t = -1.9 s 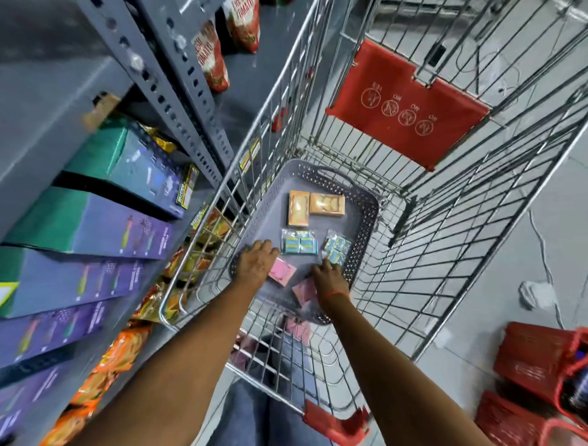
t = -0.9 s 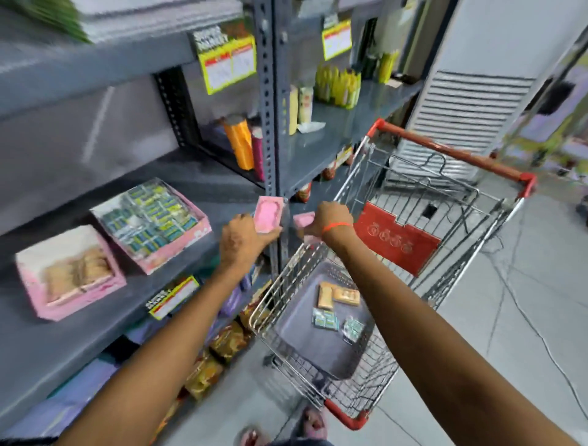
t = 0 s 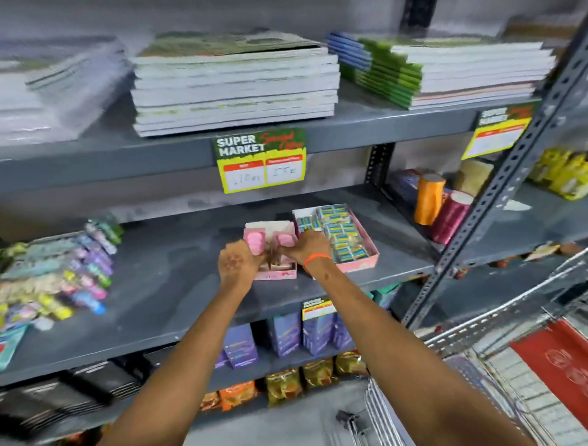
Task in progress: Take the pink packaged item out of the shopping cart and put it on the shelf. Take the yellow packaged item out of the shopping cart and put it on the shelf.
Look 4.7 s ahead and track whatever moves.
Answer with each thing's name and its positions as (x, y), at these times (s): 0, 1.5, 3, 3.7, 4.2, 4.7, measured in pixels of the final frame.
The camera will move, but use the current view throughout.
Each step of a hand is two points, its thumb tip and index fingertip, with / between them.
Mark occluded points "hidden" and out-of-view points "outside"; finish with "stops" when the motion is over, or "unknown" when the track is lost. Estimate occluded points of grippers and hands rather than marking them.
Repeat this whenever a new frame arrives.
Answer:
yellow packet: (459, 394) (459, 394) (470, 389) (494, 254) (325, 228) (251, 239)
yellow packet: (484, 414) (484, 414) (504, 414) (541, 268) (371, 222) (284, 232)
left hand: (269, 250)/(246, 253) (413, 293)/(415, 293) (477, 409)/(457, 380) (514, 280)/(473, 256) (339, 247)/(311, 240) (268, 251)/(241, 252)
right hand: (279, 245)/(301, 248) (440, 299)/(444, 297) (500, 425)/(514, 434) (523, 264)/(552, 274) (360, 229)/(385, 231) (279, 238)/(299, 240)

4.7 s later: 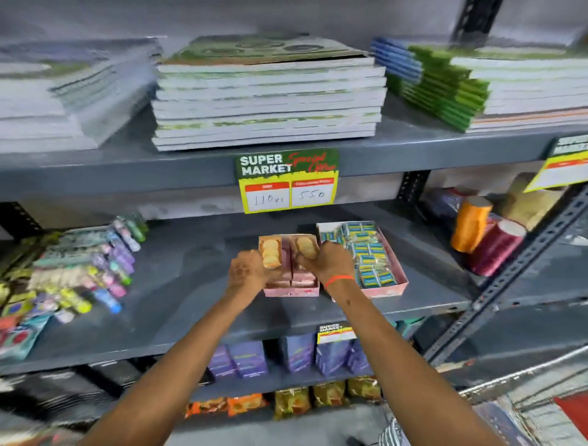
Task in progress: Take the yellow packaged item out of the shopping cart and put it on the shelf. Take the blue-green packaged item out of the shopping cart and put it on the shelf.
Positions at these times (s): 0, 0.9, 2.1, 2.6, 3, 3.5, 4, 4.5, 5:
blue-green packet: outside outside outside outside outside (508, 441) (389, 276) (337, 245) (336, 242)
blue-green packet: outside outside outside outside outside outside (430, 290) (379, 275) (371, 275)
left hand: (287, 268)/(259, 265) (286, 276)/(274, 247) (507, 441)/(504, 434) outside outside outside/(494, 409) (398, 299)/(371, 262) (348, 264)/(339, 255) (341, 272)/(349, 254)
right hand: (299, 255)/(321, 259) (300, 267)/(313, 258) outside outside outside outside (442, 292)/(439, 283) (396, 260)/(391, 254) (390, 270)/(385, 259)

